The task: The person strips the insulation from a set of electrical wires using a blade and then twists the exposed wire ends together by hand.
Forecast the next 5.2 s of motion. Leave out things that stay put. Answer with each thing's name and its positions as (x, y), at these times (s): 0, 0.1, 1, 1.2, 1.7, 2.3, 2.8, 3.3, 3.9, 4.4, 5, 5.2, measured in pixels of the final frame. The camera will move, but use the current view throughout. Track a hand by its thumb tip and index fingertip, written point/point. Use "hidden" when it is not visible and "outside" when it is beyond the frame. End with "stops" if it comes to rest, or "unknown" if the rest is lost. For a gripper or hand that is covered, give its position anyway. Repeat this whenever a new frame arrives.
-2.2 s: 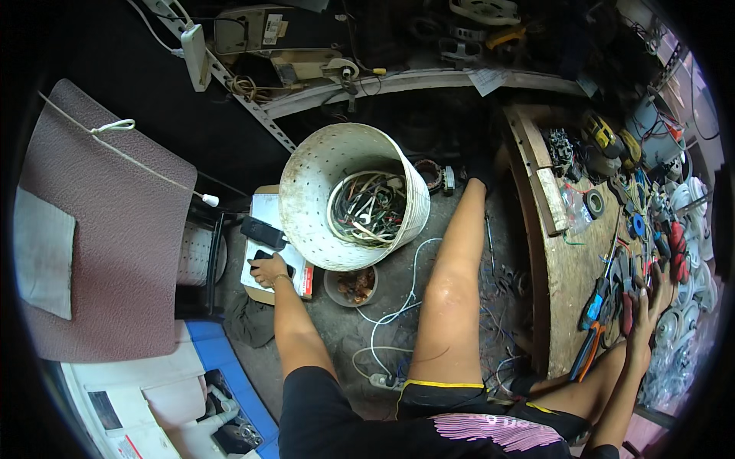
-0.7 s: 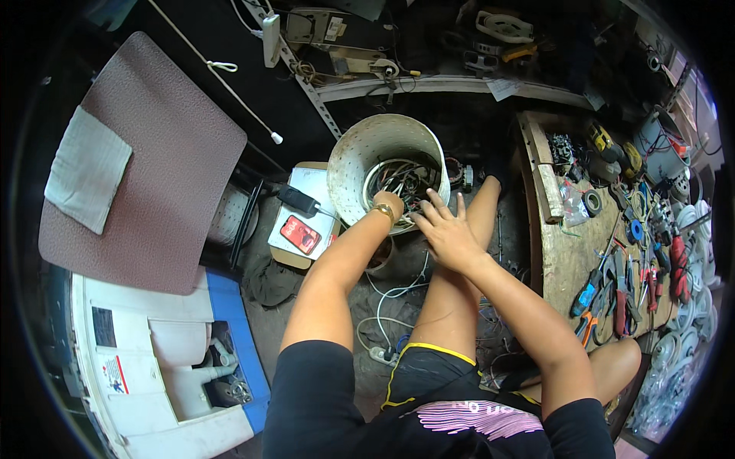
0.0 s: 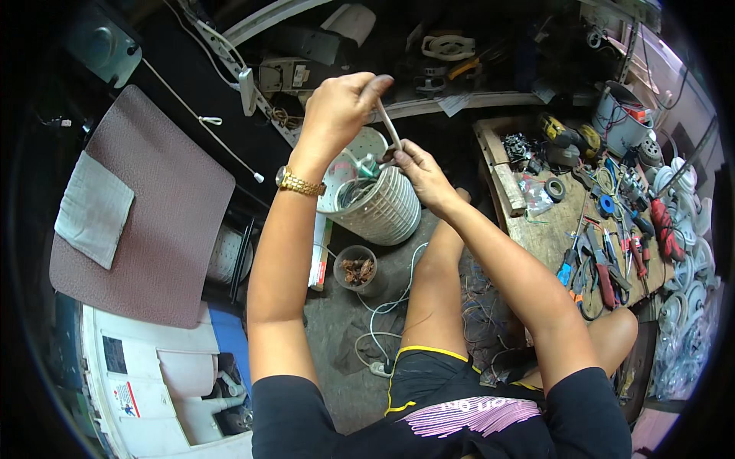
white cable with green and white wires: (389, 126) (425, 129) (613, 204) (627, 215) (658, 219) (596, 239) (528, 270) (532, 261) (528, 262) (536, 246) (523, 244) (527, 245)
red-handled knife: (602, 270) (602, 270) (602, 270) (602, 270) (602, 270) (602, 270) (606, 257) (625, 256) (654, 253) stops
small blue-handled wire cutters: hidden hidden hidden hidden (626, 252) (626, 252) (626, 252) (626, 252) (619, 240) (624, 242) (588, 256) (592, 253)
red wire scrap: hidden (384, 213) (532, 264) (539, 246) (399, 169) hidden hidden hidden hidden hidden hidden hidden
left hand: (385, 81)/(374, 94) (378, 70)/(379, 85) (539, 264)/(538, 251) (534, 255)/(532, 254) (386, 147)/(396, 163) (545, 239)/(553, 235) (527, 256)/(529, 231) (527, 250)/(529, 250) (524, 243)/(526, 251) (537, 230)/(533, 228) (534, 242)/(537, 240) (536, 251)/(537, 248)
right hand: (392, 153)/(384, 156) (426, 135)/(416, 144) (618, 174)/(609, 180) (636, 179)/(624, 185) (669, 205)/(664, 203) (614, 218)/(603, 225) (599, 259)/(608, 254) (621, 237)/(632, 223) (601, 231)/(608, 222) (601, 245)/(599, 248) (537, 271)/(543, 256) (541, 266)/(547, 250)

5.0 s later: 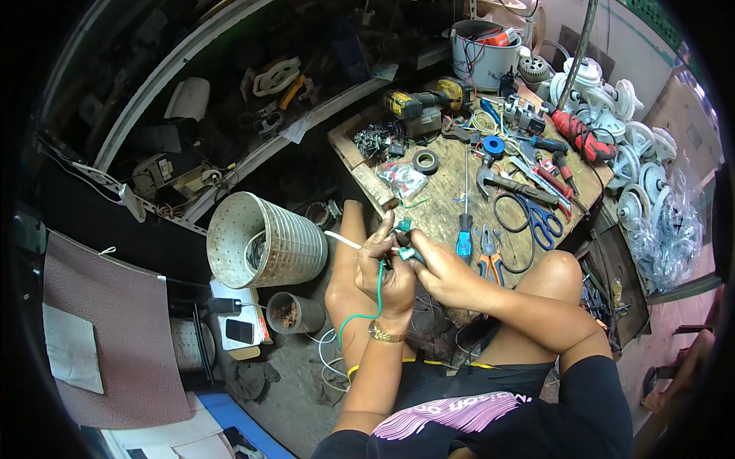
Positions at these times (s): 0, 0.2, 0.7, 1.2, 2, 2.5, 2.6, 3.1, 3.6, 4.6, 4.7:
white cable with green and white wires: (374, 249) (386, 245) (387, 261) (398, 263) (388, 259) (386, 271) (386, 274) (361, 259) (377, 248) (390, 249) (391, 249)
blue-handled scissors: (536, 213) (536, 213) (536, 213) (536, 213) (536, 213) (536, 213) (536, 213) (546, 225) (427, 266) (444, 251) (446, 251)
small blue-handled wire cutters: (412, 249) (416, 245) (414, 247) (415, 254) (439, 225) (540, 179) hidden hidden hidden hidden hidden
left hand: (390, 240)/(387, 240) (402, 246)/(396, 245) (398, 247)/(395, 245) (395, 247)/(395, 251) (381, 246)/(386, 253) (368, 249)/(379, 259) (368, 249)/(380, 260) (364, 244)/(369, 252) (381, 236)/(384, 235) (397, 243)/(395, 236) (399, 242)/(396, 235)
right hand: (413, 264)/(413, 246) (415, 257)/(415, 239) (409, 250)/(415, 245) (409, 258)/(419, 251) (430, 232)/(430, 215) (535, 204)/(540, 197) (550, 227)/(551, 209) (561, 232)/(562, 218) (485, 282)/(477, 228) (474, 272)/(463, 236) (475, 271)/(464, 236)

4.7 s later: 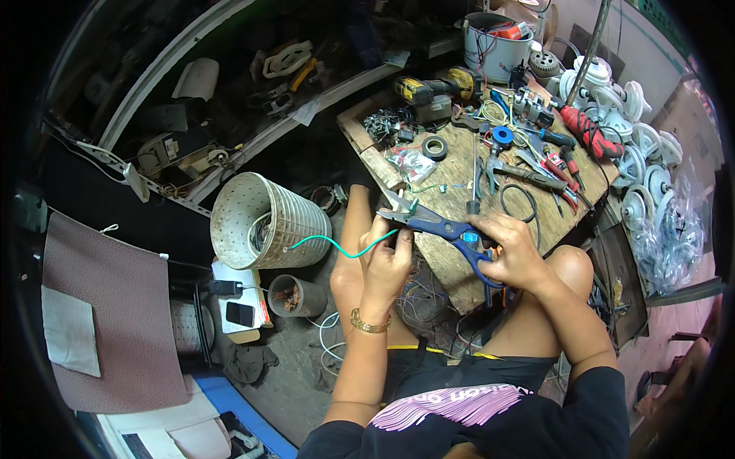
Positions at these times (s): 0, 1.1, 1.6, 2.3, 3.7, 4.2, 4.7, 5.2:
white cable with green and white wires: (399, 231) (392, 224) (428, 221) (391, 239) (393, 229) (417, 231) (408, 219) (417, 215)
blue-handled scissors: (455, 233) (497, 195) stops
red-handled knife: (546, 173) (546, 173) (546, 173) (546, 173) (436, 272) (483, 239) (479, 242) (482, 256)
left hand: (406, 224)/(404, 217) (397, 218)/(396, 203) (390, 228)/(374, 204) (387, 231)/(404, 224) (386, 233)/(379, 221) (380, 220)/(385, 217) (398, 214)/(388, 198) (419, 215)/(414, 204)
right hand: (481, 257)/(472, 221) (413, 249)/(411, 241) (444, 201)/(433, 205) (507, 149)/(506, 149) (420, 227)/(398, 221) (446, 235)/(444, 226) (447, 232)/(449, 233) (471, 255)/(472, 249)

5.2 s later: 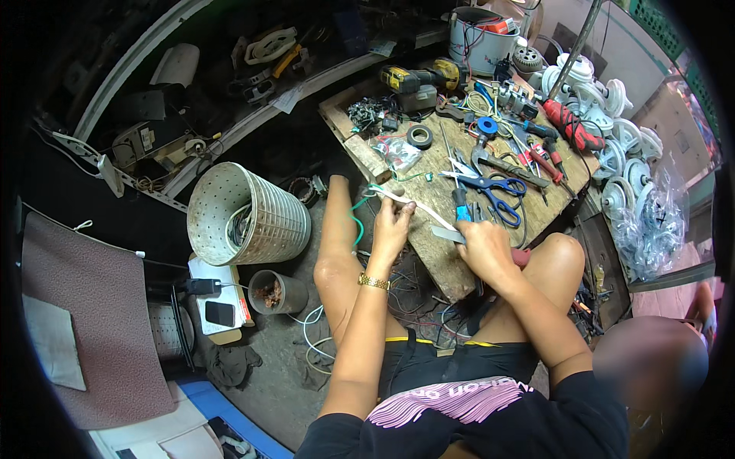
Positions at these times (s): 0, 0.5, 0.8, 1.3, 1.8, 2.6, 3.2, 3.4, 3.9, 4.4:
red-handled knife: (477, 243) (480, 254) (484, 234) (453, 202) (448, 202) (448, 204) (452, 208) (455, 209) (463, 213) (471, 211)
left hand: (414, 202)/(408, 191) (397, 210)/(396, 203) (394, 206)/(397, 198) stops
right hand: (465, 242)/(466, 237) (460, 249)/(472, 227) (457, 231)/(468, 215) (422, 200)/(425, 199) (416, 201)/(421, 201) (419, 205)/(422, 203) (424, 207)/(427, 205) (427, 206)/(429, 205) (436, 209)/(437, 208) (442, 211)/(444, 209)

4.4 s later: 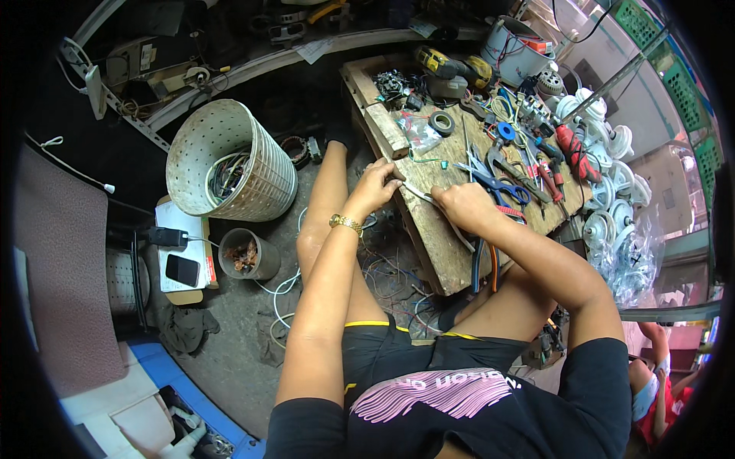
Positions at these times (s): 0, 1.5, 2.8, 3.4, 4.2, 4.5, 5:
white cable with green and white wires: (418, 194) (434, 209) (442, 216) (442, 221) (441, 220) (440, 217) (433, 226)
red-handled knife: (473, 207) (478, 219) (484, 242) (481, 246) (489, 262) (488, 248) (474, 238)
left hand: (400, 184)/(400, 178) (418, 200)/(417, 192) (429, 209)/(433, 197) (432, 212)/(434, 201) (427, 207)/(429, 197) (427, 219)/(431, 204) (423, 225)/(421, 212)
right hand: (446, 200)/(447, 199) (453, 209)/(452, 209) (461, 225)/(462, 226) (462, 230)/(460, 230) (474, 246)/(472, 244) (467, 229)/(472, 230) (459, 222)/(460, 216)

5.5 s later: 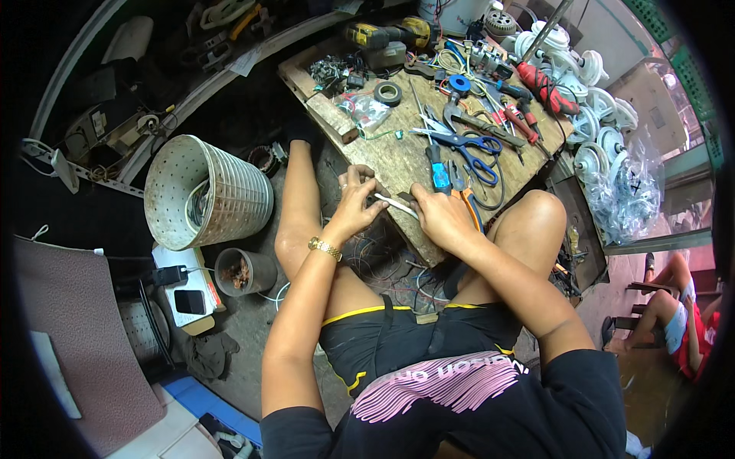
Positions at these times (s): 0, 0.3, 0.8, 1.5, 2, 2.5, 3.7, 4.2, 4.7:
white cable with green and white wires: (392, 202) (384, 199) (375, 194) (392, 199) stops
red-handled knife: (440, 216) (437, 220) (436, 222) (439, 216) (442, 215) (445, 217) (452, 223) (456, 232) (459, 239)
left hand: (387, 206)/(382, 195) (386, 205)/(374, 188) (363, 197)/(361, 190) (379, 193)/(380, 185) (381, 195)/(382, 185) (385, 198)/(380, 186) (389, 197)/(376, 183) stops
right hand: (419, 206)/(422, 199) (418, 209)/(422, 206) (415, 211)/(422, 207) (412, 204)/(421, 200) (420, 203)/(413, 192) (417, 205)/(410, 196) (427, 213)/(416, 201) (430, 218)/(423, 208) (435, 227)/(427, 214)

